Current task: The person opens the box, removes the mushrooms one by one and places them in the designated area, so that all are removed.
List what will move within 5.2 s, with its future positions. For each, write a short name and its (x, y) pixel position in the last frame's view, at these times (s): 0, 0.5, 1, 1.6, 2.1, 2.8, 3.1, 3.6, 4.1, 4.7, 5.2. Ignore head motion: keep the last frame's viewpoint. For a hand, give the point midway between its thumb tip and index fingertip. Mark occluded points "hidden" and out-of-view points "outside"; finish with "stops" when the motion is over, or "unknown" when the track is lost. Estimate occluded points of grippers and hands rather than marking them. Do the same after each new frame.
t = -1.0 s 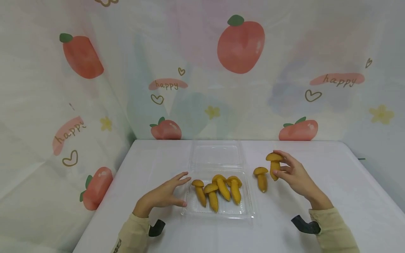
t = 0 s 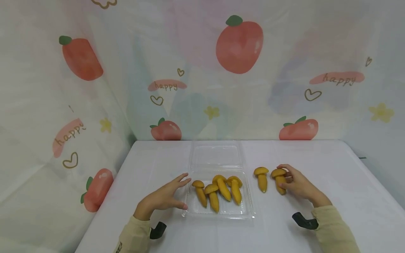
right hand: (284, 176) (281, 175) (281, 175) (288, 169) (283, 165) (266, 168) (259, 170) (243, 180) (239, 185) (239, 190) (239, 191)

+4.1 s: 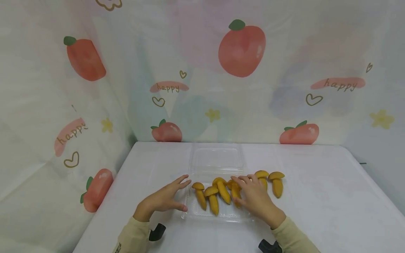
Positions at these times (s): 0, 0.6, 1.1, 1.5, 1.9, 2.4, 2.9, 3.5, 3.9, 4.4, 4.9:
yellow toy mushroom: (235, 193) (236, 194) (235, 194) (237, 194) (237, 190) (239, 184) (245, 175) (251, 172) (255, 172) (272, 171) (282, 171)
right hand: (239, 188) (239, 193) (239, 194) (239, 193) (238, 190) (241, 182) (253, 167) (259, 164) (263, 165) (277, 166) (287, 165)

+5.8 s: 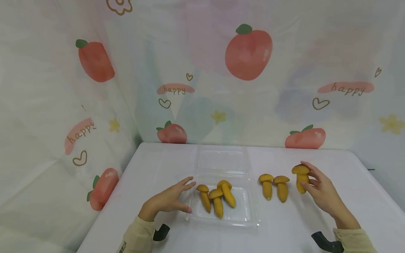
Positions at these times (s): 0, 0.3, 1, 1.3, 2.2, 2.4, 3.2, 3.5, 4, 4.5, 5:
yellow toy mushroom: (301, 177) (302, 182) (302, 188) stops
right hand: (306, 171) (307, 177) (306, 182) (306, 183) (305, 185) (305, 184) (306, 184) (308, 182) (314, 179) (302, 175) (279, 178)

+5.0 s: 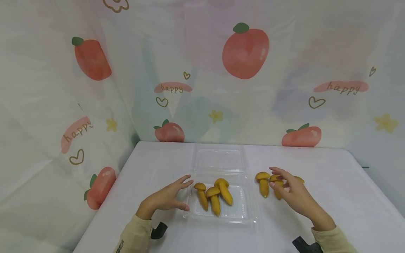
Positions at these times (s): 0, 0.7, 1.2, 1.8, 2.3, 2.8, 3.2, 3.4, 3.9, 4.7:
yellow toy mushroom: (224, 190) (224, 190) (224, 189) (223, 191) (222, 188) (238, 183) (249, 179) (254, 179) (266, 176) (294, 170)
right hand: (275, 176) (237, 188) (228, 189) (227, 189) (229, 186) (244, 180) (256, 175) (261, 174) (273, 172) (302, 166)

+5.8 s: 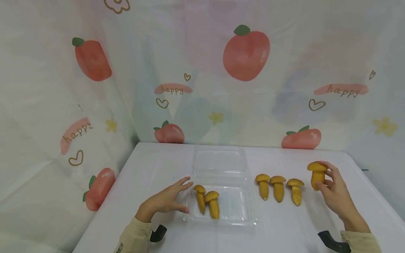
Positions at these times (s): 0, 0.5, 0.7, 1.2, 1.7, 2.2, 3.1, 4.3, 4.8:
yellow toy mushroom: (318, 174) (318, 180) (317, 184) (318, 190) (315, 193) stops
right hand: (324, 171) (326, 176) (326, 178) (324, 183) (323, 185) (322, 185) (326, 182) (291, 174) (264, 183)

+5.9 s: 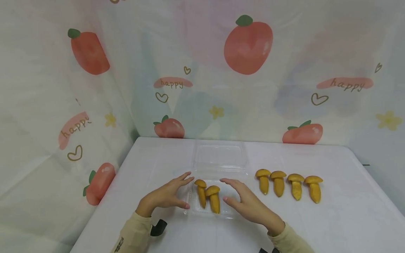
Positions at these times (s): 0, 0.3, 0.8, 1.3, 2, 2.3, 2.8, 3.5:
yellow toy mushroom: (214, 198) (214, 198) (213, 200) (212, 201) (223, 187) (229, 185) (241, 182) (259, 178)
right hand: (228, 188) (221, 193) (221, 196) (218, 194) (226, 181) (233, 179) (244, 177) (264, 174)

